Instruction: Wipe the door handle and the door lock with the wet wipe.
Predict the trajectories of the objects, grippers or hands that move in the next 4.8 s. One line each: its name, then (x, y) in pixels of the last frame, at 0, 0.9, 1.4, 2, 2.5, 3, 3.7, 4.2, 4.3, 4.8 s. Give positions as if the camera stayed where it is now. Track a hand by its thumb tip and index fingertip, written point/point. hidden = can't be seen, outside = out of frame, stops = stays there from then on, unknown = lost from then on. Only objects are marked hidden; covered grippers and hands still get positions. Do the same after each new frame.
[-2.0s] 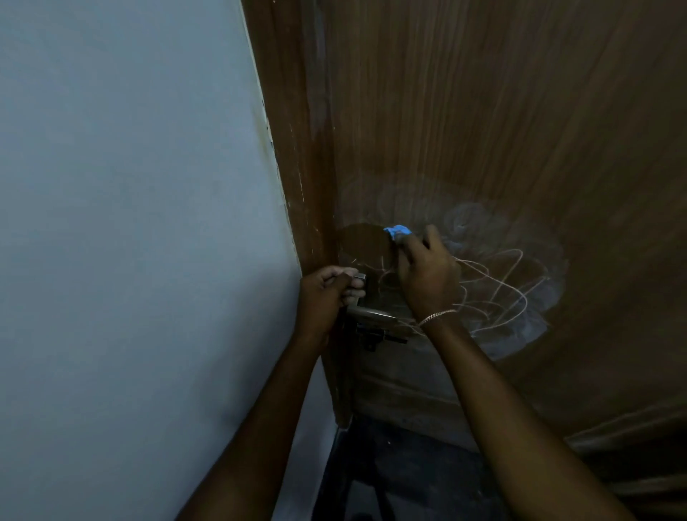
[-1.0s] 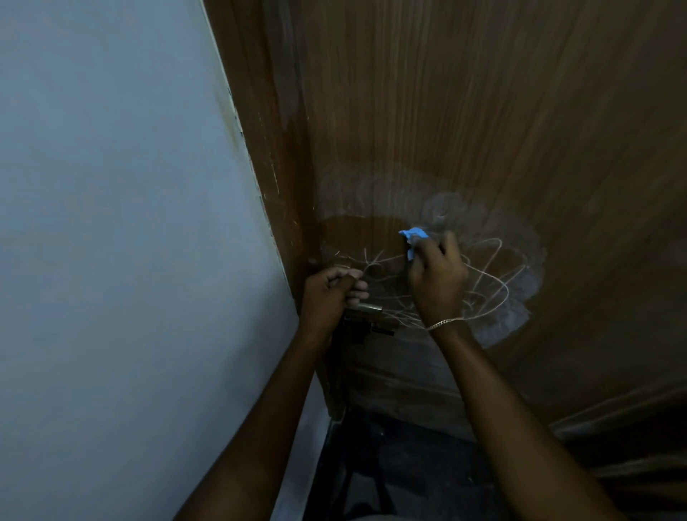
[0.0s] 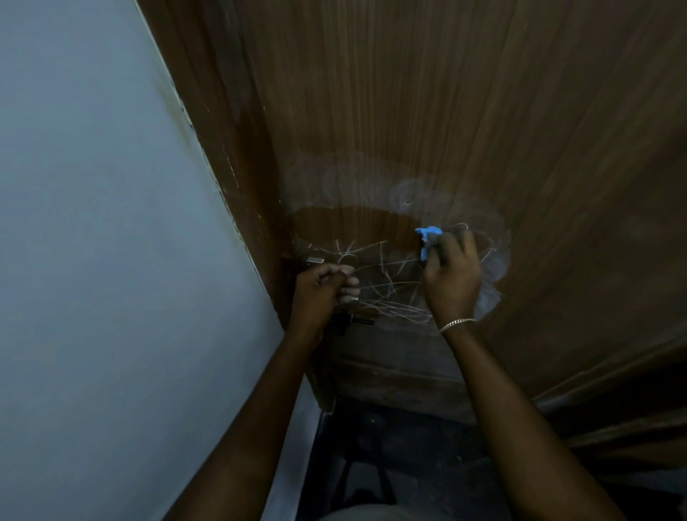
blue wet wipe: (429, 235) (450, 243) (472, 238) (485, 255) (451, 251) (438, 269) (415, 254) (383, 245) (388, 258) (375, 232)
left hand: (343, 271)/(351, 271) (369, 273)/(376, 274) (364, 274)/(370, 275) (368, 277)/(374, 278) (360, 280)/(367, 280) (347, 276)/(355, 277) (329, 275)/(337, 274) (324, 277)/(331, 277) stops
right hand: (433, 246)/(431, 240) (450, 252)/(451, 248) (475, 251)/(468, 244) (490, 263)/(485, 259) (453, 263)/(449, 257) (443, 274)/(438, 270) (416, 265)/(415, 258) (384, 262)/(383, 253) (389, 269)/(390, 266) (375, 248)/(375, 242)

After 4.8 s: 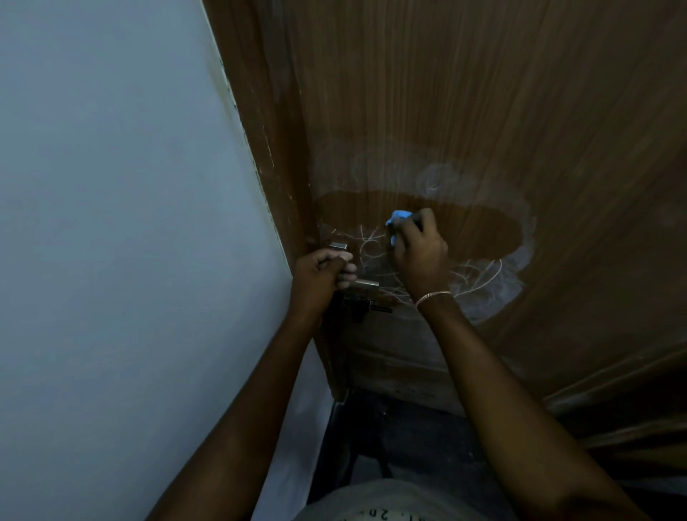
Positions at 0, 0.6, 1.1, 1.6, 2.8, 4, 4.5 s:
blue wet wipe: (399, 217) (390, 231) (353, 219) (334, 232) hidden (380, 258) (408, 249)
left hand: (345, 256)/(351, 258) (340, 248)/(346, 249) (328, 248)/(335, 249) (323, 250)/(329, 252) (315, 256)/(323, 254) (332, 251)/(338, 252) (346, 252)/(351, 255)
right hand: (399, 233)/(399, 228) (385, 249)/(387, 240) (352, 241)/(353, 228) (336, 251)/(337, 240) (354, 260)/(352, 251) (389, 269)/(387, 260) (410, 261)/(408, 248)

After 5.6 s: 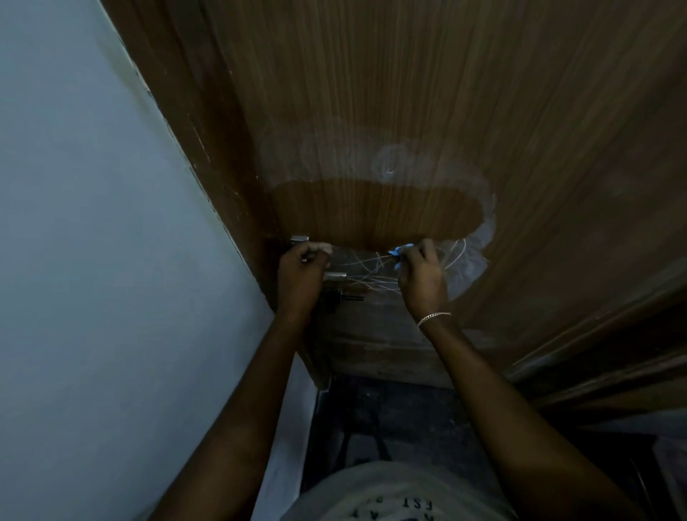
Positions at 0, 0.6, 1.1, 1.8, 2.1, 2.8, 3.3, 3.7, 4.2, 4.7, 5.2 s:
blue wet wipe: (400, 254) (430, 249) (458, 259) (457, 264) (448, 269) (442, 270) (418, 259) (399, 265) (390, 262) (363, 265) (350, 259)
left hand: (327, 247)/(333, 247) (345, 249)/(349, 249) (359, 244)/(363, 245) (370, 249)/(373, 249) (371, 249)/(376, 250) (366, 253)/(374, 255) (348, 256)/(355, 257) (331, 258)/(339, 259) (312, 260)/(319, 259) (299, 256)/(305, 257) (288, 256)/(294, 255)
right hand: (406, 262)/(402, 252) (440, 254)/(436, 248) (469, 262)/(464, 255) (469, 265)/(463, 262) (460, 272)/(456, 270) (452, 274)/(450, 270) (427, 261)/(422, 257) (409, 268)/(406, 264) (401, 262)/(398, 261) (374, 265)/(372, 262) (363, 259)/(357, 256)

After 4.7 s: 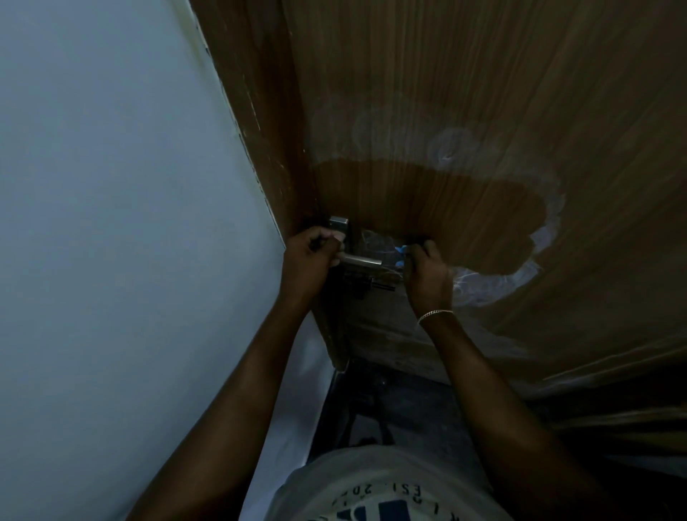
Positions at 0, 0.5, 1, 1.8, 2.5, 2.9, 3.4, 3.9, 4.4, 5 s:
blue wet wipe: (400, 255) (387, 247) (368, 240) (356, 238) (360, 243) (390, 261) (369, 251) (382, 255) (409, 266) (413, 261)
left hand: (336, 237)/(342, 239) (325, 236)/(331, 236) (318, 235)/(325, 234) (312, 230)/(319, 228) (313, 230)/(319, 229) (318, 237)/(324, 236) (313, 245)/(319, 242) (310, 247)/(316, 244) (311, 246)/(318, 244) (320, 248)/(325, 247)
right hand: (412, 256)/(410, 252) (401, 248)/(395, 244) (363, 255)/(366, 248) (346, 251)/(348, 257) (345, 259)/(351, 265) (388, 273)/(390, 263) (371, 261)/(370, 256) (380, 264)/(382, 260) (404, 269)/(405, 265) (427, 264)/(421, 262)

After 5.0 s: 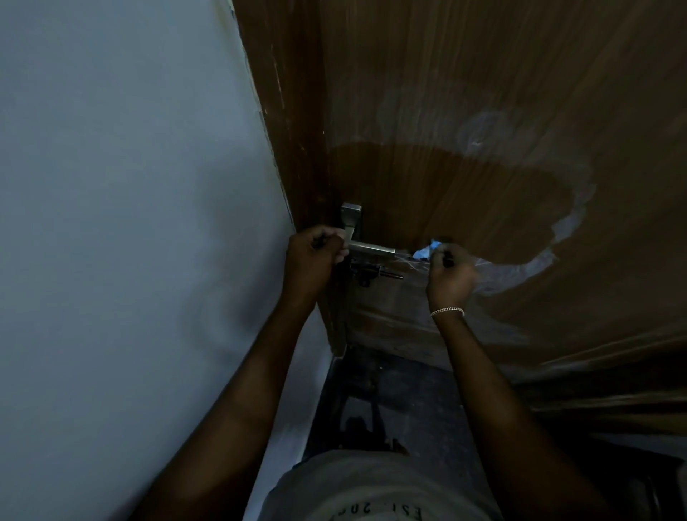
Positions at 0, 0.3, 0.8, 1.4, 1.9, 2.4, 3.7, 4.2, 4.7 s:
blue wet wipe: (427, 250) (442, 253) (478, 271) (469, 267) (505, 277) (490, 271) (443, 278) (419, 269) (419, 271)
left hand: (338, 236)/(342, 236) (352, 236)/(355, 235) (382, 232)/(389, 234) (396, 233)/(400, 234) (401, 231)/(403, 234) (383, 231)/(389, 231) (353, 248)/(362, 245) (341, 251)/(346, 249) (335, 248)/(340, 247)
right hand: (442, 253)/(436, 251) (456, 258)/(451, 253) (491, 273)/(489, 269) (480, 273)/(476, 269) (520, 278)/(517, 274) (502, 275)/(498, 271) (457, 278)/(454, 270) (428, 272)/(427, 266) (432, 277)/(426, 270)

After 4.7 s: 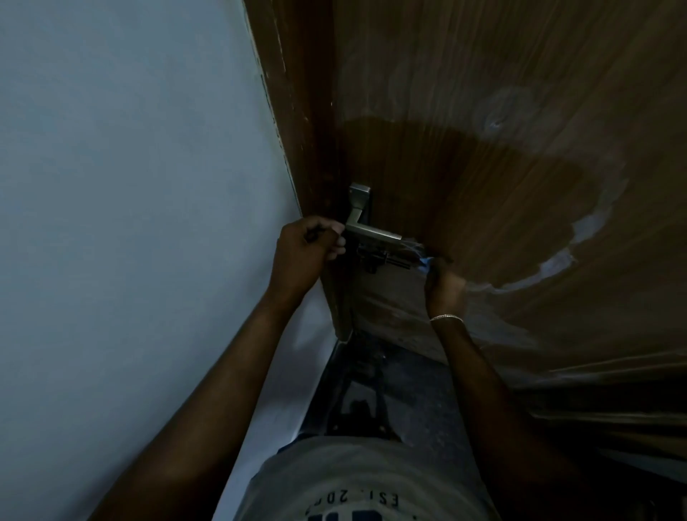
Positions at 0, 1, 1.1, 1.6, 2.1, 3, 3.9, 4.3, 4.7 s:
blue wet wipe: (425, 261) (383, 252) (378, 251) (366, 242) (343, 235) (388, 256) (395, 267) (396, 267) (432, 278)
left hand: (333, 227)/(340, 227) (323, 231)/(327, 232) (324, 236)/(329, 237) (316, 255)/(322, 255) (316, 255)/(322, 256) (314, 260)/(319, 262) (330, 264)/(334, 265) (329, 269)/(333, 269) (344, 268)/(349, 267)
right hand: (437, 268)/(432, 260) (400, 246)/(397, 238) (393, 251)/(393, 247) (378, 244)/(377, 244) (347, 242)/(348, 234) (394, 258)/(397, 259) (391, 278)/(399, 272) (393, 277)/(401, 268) (438, 285)/(436, 281)

